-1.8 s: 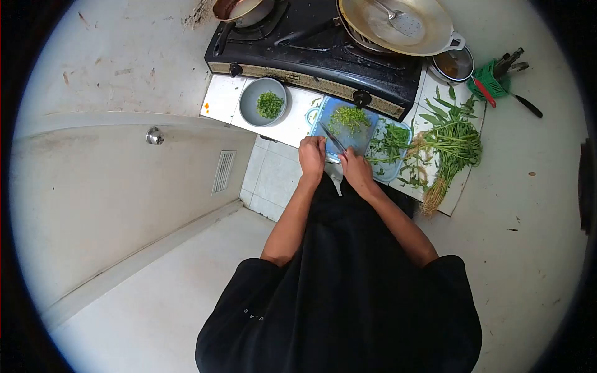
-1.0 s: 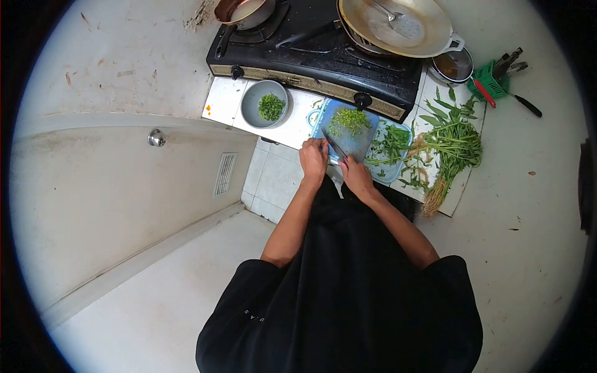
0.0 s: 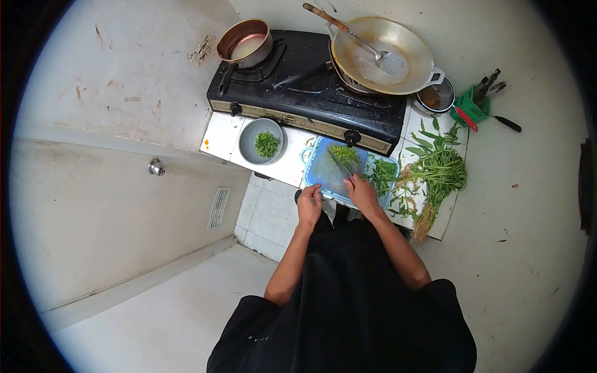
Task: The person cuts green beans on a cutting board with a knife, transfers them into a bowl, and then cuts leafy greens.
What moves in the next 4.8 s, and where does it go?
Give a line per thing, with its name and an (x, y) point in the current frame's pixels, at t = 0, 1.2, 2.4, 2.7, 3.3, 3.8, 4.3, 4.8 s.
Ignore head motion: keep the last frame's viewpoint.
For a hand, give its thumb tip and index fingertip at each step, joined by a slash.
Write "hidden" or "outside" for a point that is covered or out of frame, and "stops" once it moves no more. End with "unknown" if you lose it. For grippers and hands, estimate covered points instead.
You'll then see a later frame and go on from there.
kitchen knife with dark red handle: (343, 168) (396, 171) (349, 176) (350, 177) (349, 182) (354, 187) (338, 187) (338, 191)
small bunch of thin green stems: hidden (362, 179) (319, 170) (321, 171) (323, 179) (329, 181) stops
left hand: (315, 186)/(316, 182) (356, 183)/(357, 179) (318, 172)/(315, 171) (320, 174)/(315, 173) (323, 181)/(328, 172) (324, 181)/(325, 178) (325, 179)/(326, 173) (328, 178)/(329, 175)
right hand: (345, 178)/(353, 179) (390, 182)/(390, 191) (352, 187)/(361, 187) (352, 187)/(361, 188) (353, 192)/(362, 192) (354, 198)/(362, 202) (336, 201)/(344, 205) (334, 202)/(342, 207)

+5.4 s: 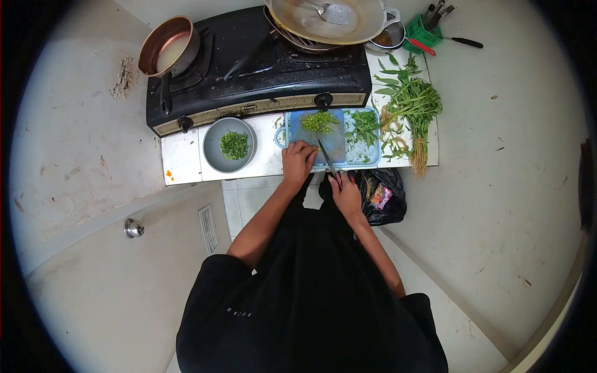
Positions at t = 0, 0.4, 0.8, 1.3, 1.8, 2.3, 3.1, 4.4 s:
kitchen knife with dark red handle: (330, 164) (329, 165) (327, 163) (323, 153) (325, 164) (323, 150) (323, 159) (324, 163)
right hand: (331, 176)/(338, 178) (332, 178)/(338, 181) (331, 177)/(338, 180) (325, 164)/(332, 166) (329, 178)/(335, 179) (325, 162)/(331, 162) (325, 170)/(332, 170) (328, 176)/(334, 175)

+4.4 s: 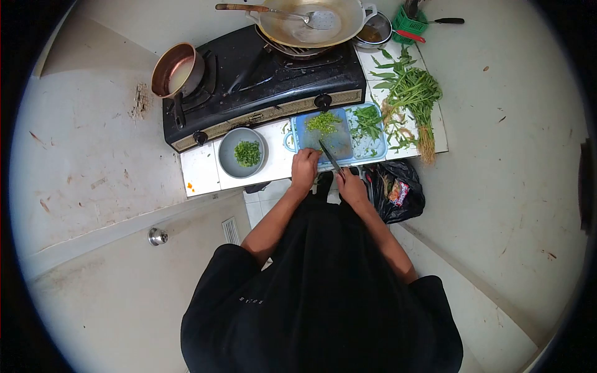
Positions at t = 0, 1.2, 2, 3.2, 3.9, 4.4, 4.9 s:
kitchen knife with dark red handle: (332, 160) (328, 149) (322, 146) (332, 153) (331, 160) stops
right hand: (337, 173)/(343, 171) (333, 160)/(340, 159) (327, 157)/(334, 156) (336, 166)/(343, 166) (335, 173)/(343, 172) stops

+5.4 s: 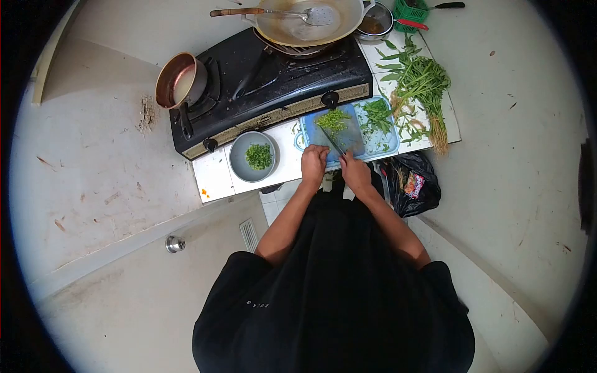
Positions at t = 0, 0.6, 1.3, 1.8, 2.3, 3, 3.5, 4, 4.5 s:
kitchen knife with dark red handle: (335, 145) (340, 158) (338, 157) (329, 146) (336, 157) stops
right hand: (340, 156)/(346, 154) (345, 170)/(353, 168) (345, 170)/(352, 167) (334, 157)/(341, 156) (343, 171)/(350, 168) (343, 163)/(350, 163) stops

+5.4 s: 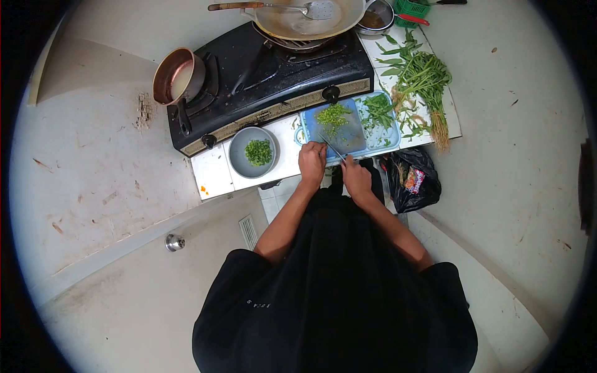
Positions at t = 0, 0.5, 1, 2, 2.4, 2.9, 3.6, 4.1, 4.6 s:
kitchen knife with dark red handle: (337, 153) (334, 148) (325, 136) (331, 142) (336, 150) (335, 151) (333, 150) (330, 139) (332, 149)
right hand: (341, 161)/(349, 161) (340, 161)/(347, 159) (330, 147)/(338, 147) (337, 155)/(344, 154) (341, 164)/(348, 162) (342, 163)/(349, 163) (340, 162)/(347, 161) (332, 146)/(339, 146) (337, 162)/(345, 162)

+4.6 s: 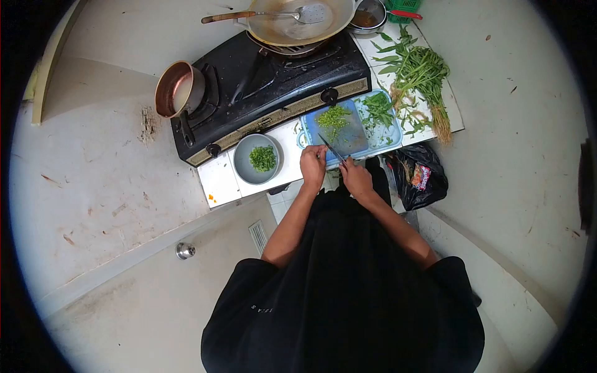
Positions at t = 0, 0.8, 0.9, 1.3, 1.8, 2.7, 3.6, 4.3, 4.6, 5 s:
right hand: (340, 164)/(348, 163) (341, 167)/(349, 164) (341, 168)/(349, 165) (331, 152)/(338, 152) (342, 160)/(349, 158) (341, 156)/(348, 155) (341, 166)/(349, 164) (341, 160)/(348, 155) (340, 166)/(348, 161) (337, 157)/(344, 156)

